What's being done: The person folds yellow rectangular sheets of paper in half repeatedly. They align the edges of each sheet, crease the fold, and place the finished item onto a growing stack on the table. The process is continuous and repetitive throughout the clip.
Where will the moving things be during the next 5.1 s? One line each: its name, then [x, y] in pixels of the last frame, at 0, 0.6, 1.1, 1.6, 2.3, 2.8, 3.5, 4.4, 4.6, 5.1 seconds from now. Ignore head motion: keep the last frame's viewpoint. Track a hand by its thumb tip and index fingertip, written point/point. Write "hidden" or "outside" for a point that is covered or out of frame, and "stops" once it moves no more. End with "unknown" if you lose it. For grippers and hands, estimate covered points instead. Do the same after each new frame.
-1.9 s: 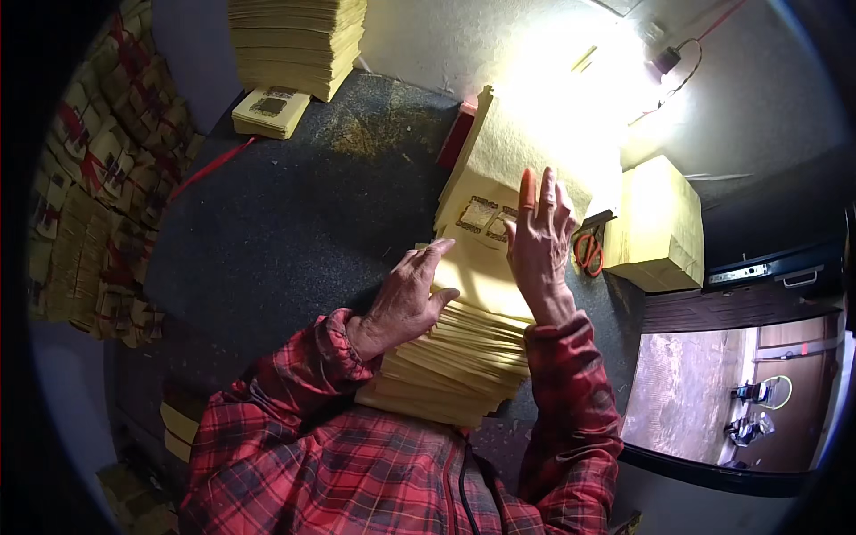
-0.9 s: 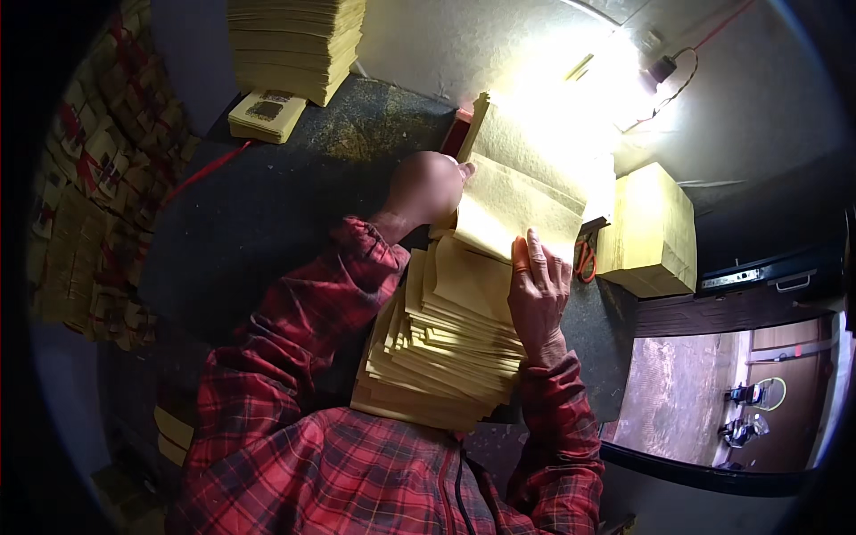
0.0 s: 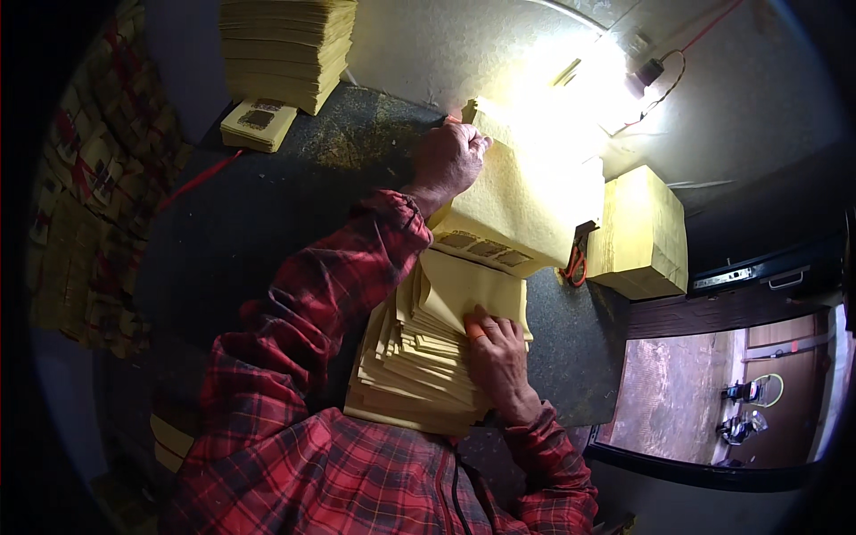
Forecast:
yellow paper sheet with foil squares: [475, 292] [487, 255] [468, 297] [467, 290] [467, 290] [480, 272] [475, 285] stops
yellow paper sheet with foil squares: hidden hidden [505, 192] [503, 187] [506, 190] [510, 187] [501, 226] [516, 209] [521, 210] [520, 188]
left hand: [486, 139]/[471, 148] [478, 176]/[470, 165] [443, 321]/[448, 288] [439, 304]/[441, 260] [442, 295]/[436, 250] [443, 256]/[430, 218] [438, 259]/[428, 226] [455, 225]/[444, 201] [466, 201]/[461, 204] [470, 199]/[464, 220]
right hand: [473, 342]/[468, 316] [507, 291]/[506, 264] [463, 340]/[472, 312] [520, 221]/[522, 194] [507, 228]/[512, 187] [488, 319]/[485, 303] [509, 279]/[510, 261] [515, 254]/[519, 245] [516, 253]/[521, 245] [525, 250]/[525, 231]

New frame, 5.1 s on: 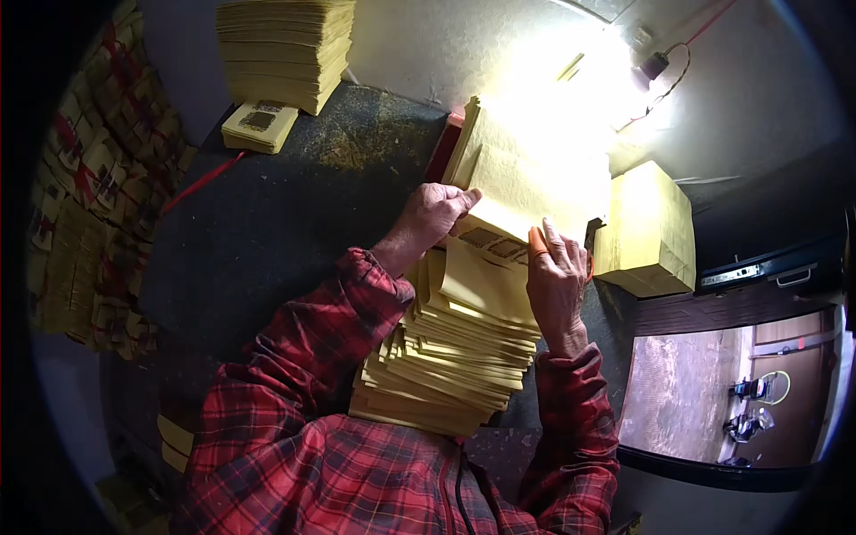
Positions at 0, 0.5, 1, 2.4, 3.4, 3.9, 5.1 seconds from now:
yellow paper sheet with foil squares: [528, 187] [524, 181] [511, 183] [516, 234] [477, 293] [470, 297] [444, 287]
left hand: [478, 199]/[472, 220] [486, 169]/[477, 172] [474, 162]/[476, 180] [472, 220]/[466, 207] [447, 313]/[456, 284] [419, 297]/[432, 270] [394, 421]/[419, 400]
right hand: [534, 250]/[534, 231] [551, 194]/[564, 168] [538, 202]/[547, 184] [524, 285]/[523, 267] [439, 332]/[458, 295] [505, 331]/[521, 304] [457, 264]/[466, 247]

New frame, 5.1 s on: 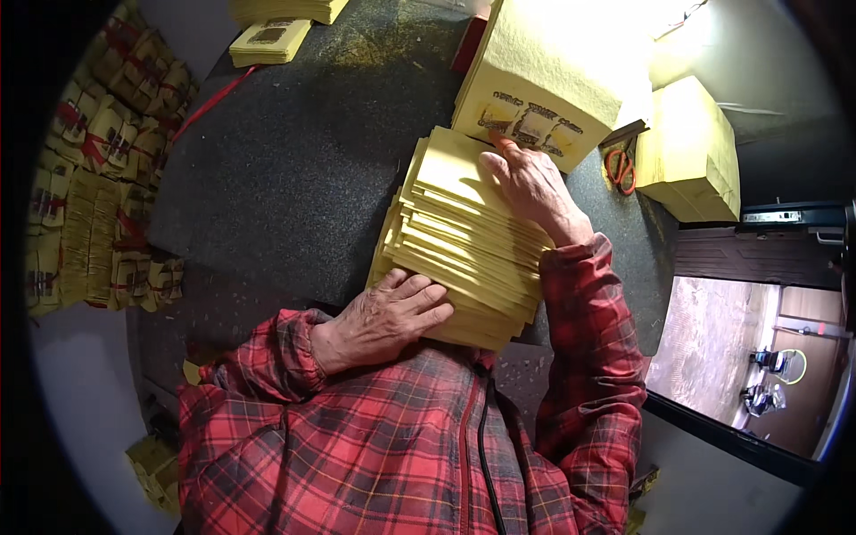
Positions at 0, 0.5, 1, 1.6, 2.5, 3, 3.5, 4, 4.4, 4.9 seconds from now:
stack of folded yellow paper sheets: [461, 243] [463, 246] [463, 254] [476, 229] [466, 229] [479, 244] [490, 234] [412, 258] [368, 271] [407, 256]
yellow paper sheet with foil squares: [475, 174] [473, 176] [469, 194] [485, 168] [475, 203] [482, 231] [483, 225] [411, 249] [367, 260] hidden
left hand: [419, 335]/[447, 308] [427, 327]/[459, 304] [426, 334]/[436, 322] [449, 300]/[462, 283] [507, 237]/[526, 211] [456, 242]/[472, 208] [440, 233]/[465, 208] [363, 292]/[326, 250] [323, 308]/[322, 289] [354, 309]/[351, 278]
right hand: [489, 157]/[499, 143] [476, 194]/[496, 150] [471, 216]/[490, 170] [494, 180]/[495, 163] [484, 244]/[502, 215] [469, 247]/[493, 211] [479, 224]/[514, 192] [401, 255]/[424, 205] [364, 277]/[370, 225] [469, 273]/[512, 204]

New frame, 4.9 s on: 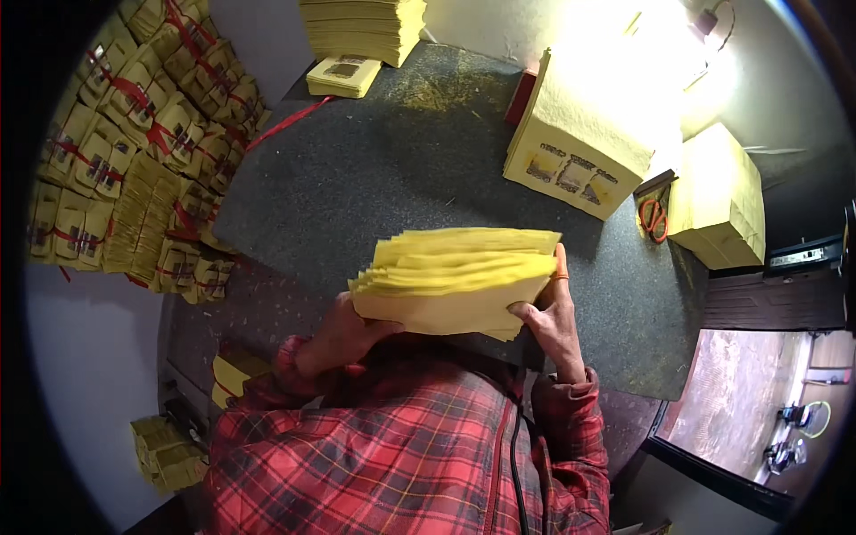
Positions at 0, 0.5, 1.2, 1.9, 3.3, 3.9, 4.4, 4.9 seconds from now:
stack of folded yellow paper sheets: [457, 278] [514, 255] [493, 262] [520, 256] [506, 308] [501, 318] [499, 310] [503, 311]
left hand: [402, 323]/[402, 296] [442, 290]/[447, 217] [461, 287]/[463, 235] [470, 267]/[473, 230] [399, 226]/[441, 219] [453, 235]/[472, 232] [437, 205]/[485, 217] [448, 207]/[489, 215]
right hand: [509, 304]/[552, 245] [566, 300]/[618, 224] [565, 290]/[546, 223] [582, 277]/[585, 206] [612, 285]/[589, 261] [581, 288]/[584, 254] [477, 363]/[478, 279] [469, 361]/[465, 278]

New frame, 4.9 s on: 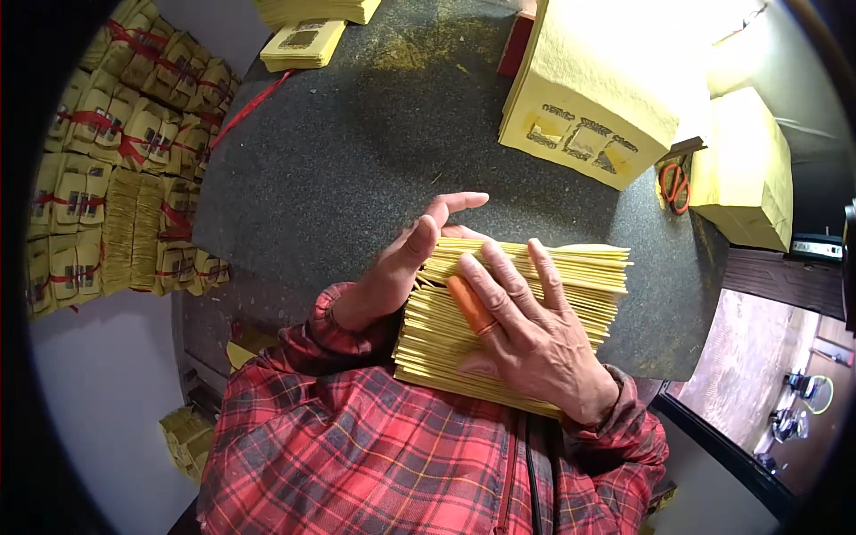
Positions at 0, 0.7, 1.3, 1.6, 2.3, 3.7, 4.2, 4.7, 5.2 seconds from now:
stack of folded yellow paper sheets: [498, 324] [502, 332] [505, 328] [502, 327] [507, 331] [501, 330] [498, 326] [498, 327] [501, 345]
left hand: [424, 209]/[482, 199] [395, 208]/[467, 217] [386, 208]/[464, 215] [382, 214]/[455, 224] [403, 226]/[463, 229] [397, 221]/[453, 224] [385, 217]/[455, 226] [381, 214]/[454, 231] [415, 283]/[459, 272]
right hand: [463, 371]/[455, 283] [645, 284]/[576, 250] [594, 295]/[603, 252] [587, 302]/[598, 259] [606, 307]/[628, 276] [689, 266]/[686, 254] [657, 264]/[656, 249] [643, 288]/[590, 251] [549, 374]/[588, 296]

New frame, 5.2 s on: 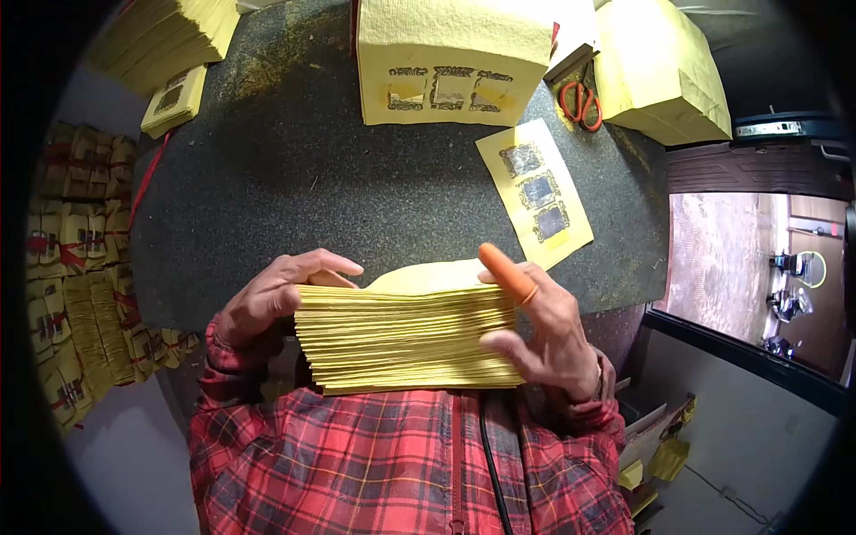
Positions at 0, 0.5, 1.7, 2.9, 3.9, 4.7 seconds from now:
stack of folded yellow paper sheets: [408, 332] [409, 342] [353, 271] [465, 219] [410, 312] [402, 311]
left hand: [290, 300]/[357, 268] [379, 421]/[402, 305] [315, 299]/[339, 240] [399, 231]/[401, 110] [329, 364]/[313, 249] [299, 254]/[328, 220]
right hand: [474, 346]/[488, 252] [428, 399]/[391, 334] [472, 196]/[484, 118] [527, 272]/[502, 190] [537, 270]/[493, 217] [490, 250]/[491, 201]

